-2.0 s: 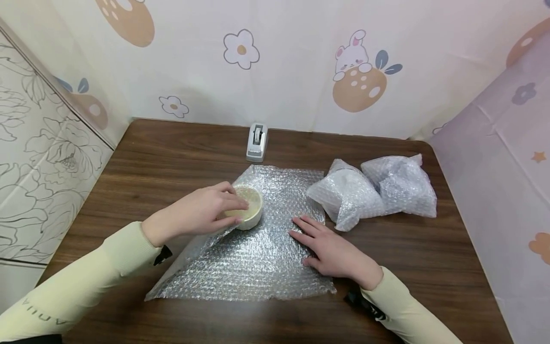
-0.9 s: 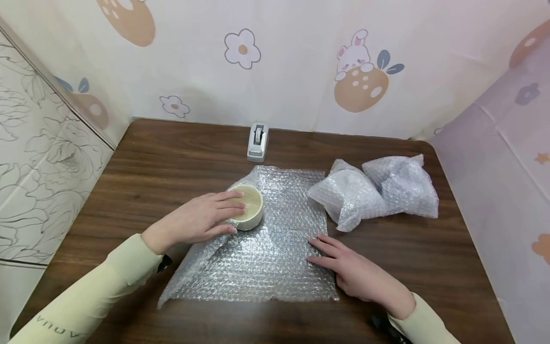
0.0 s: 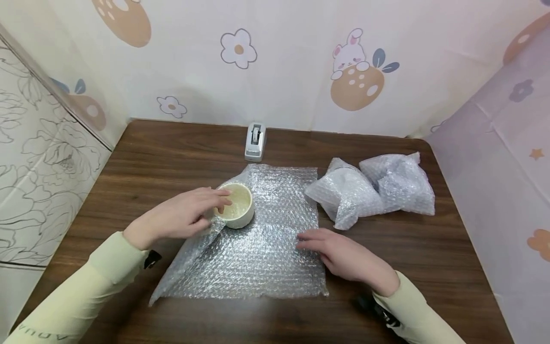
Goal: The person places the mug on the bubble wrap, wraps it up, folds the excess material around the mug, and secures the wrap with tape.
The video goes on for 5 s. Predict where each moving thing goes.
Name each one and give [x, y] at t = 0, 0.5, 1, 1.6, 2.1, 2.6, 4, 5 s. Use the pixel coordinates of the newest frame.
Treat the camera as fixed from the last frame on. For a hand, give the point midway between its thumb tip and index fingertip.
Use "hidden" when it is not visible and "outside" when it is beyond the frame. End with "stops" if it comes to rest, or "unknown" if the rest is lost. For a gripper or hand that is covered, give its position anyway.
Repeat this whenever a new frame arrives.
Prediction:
bubble wrap sheet: [253, 242] [255, 240] [257, 241] [263, 235] [263, 235] [263, 235] [266, 226] [250, 219]
left hand: [225, 214] [200, 231] [193, 250] [211, 218] [226, 213] [230, 195] [235, 220] [234, 221]
right hand: [316, 251] [306, 247] [306, 246] [304, 244] [304, 243] [304, 244] [309, 253] [250, 192]

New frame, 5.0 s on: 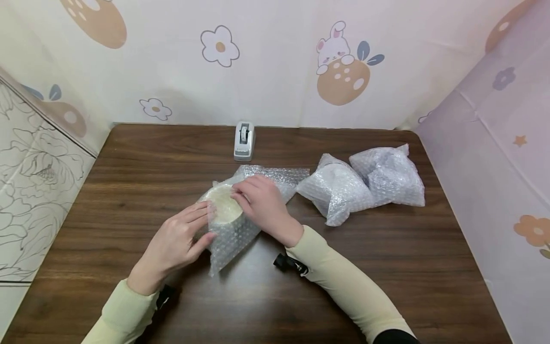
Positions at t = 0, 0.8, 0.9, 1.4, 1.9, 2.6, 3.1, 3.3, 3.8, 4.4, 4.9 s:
bubble wrap sheet: [241, 222] [247, 190] [248, 190] [248, 190] [246, 190] [249, 201] [250, 201] [247, 201] [240, 204] [230, 207] [232, 208]
left hand: [223, 225] [224, 220] [225, 221] [228, 226] [227, 223] [236, 226] [235, 226] [236, 226] [237, 225] [232, 222] [235, 217]
right hand: [239, 194] [228, 219] [227, 223] [231, 223] [235, 220] [283, 208] [284, 192] [276, 191] [267, 193] [253, 204] [253, 207]

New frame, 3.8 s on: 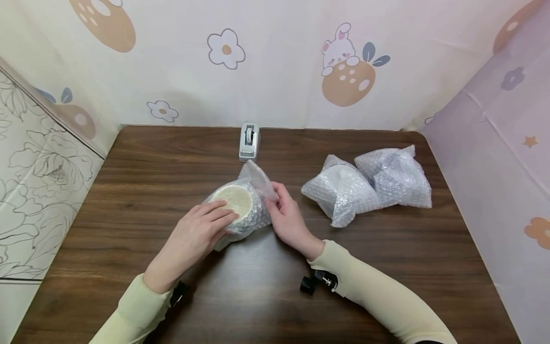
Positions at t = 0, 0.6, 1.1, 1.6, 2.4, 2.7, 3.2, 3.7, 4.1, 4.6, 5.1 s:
bubble wrap sheet: [246, 204] [236, 208] [238, 208] [236, 207] [233, 206] [235, 205] [237, 203] [233, 203] [228, 205] stops
left hand: [243, 226] [237, 222] [241, 217] [244, 218] [233, 202] [231, 202] [236, 208] [228, 199] [231, 199] [224, 177] [239, 145]
right hand: [272, 194] [259, 204] [258, 207] [255, 215] [250, 218] [253, 207] [260, 199] [251, 207] [243, 214] stops

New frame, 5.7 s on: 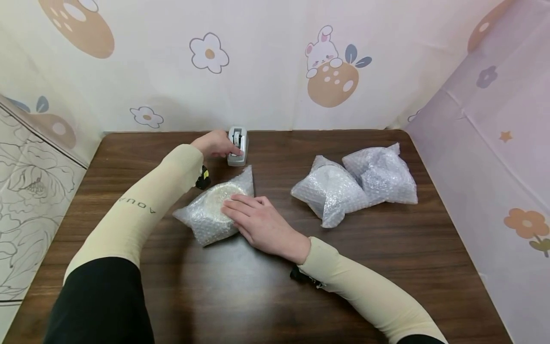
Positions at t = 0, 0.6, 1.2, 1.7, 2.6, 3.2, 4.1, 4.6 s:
strip of clear tape: hidden hidden hidden [233, 154] [232, 163] [232, 164] [223, 161] [218, 159]
left hand: [243, 153] [245, 152] [242, 150] [239, 154] [238, 168] [238, 170] [231, 174] [222, 169]

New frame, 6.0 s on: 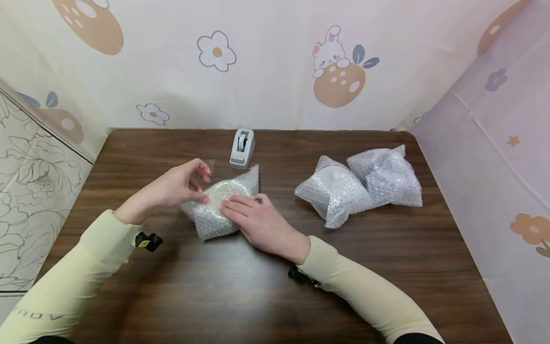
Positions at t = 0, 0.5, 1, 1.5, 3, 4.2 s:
strip of clear tape: [211, 167] [214, 192] [219, 196] [215, 199] [225, 197] hidden
left hand: [216, 189] [217, 198] [227, 203] [217, 203] [225, 206] [235, 209]

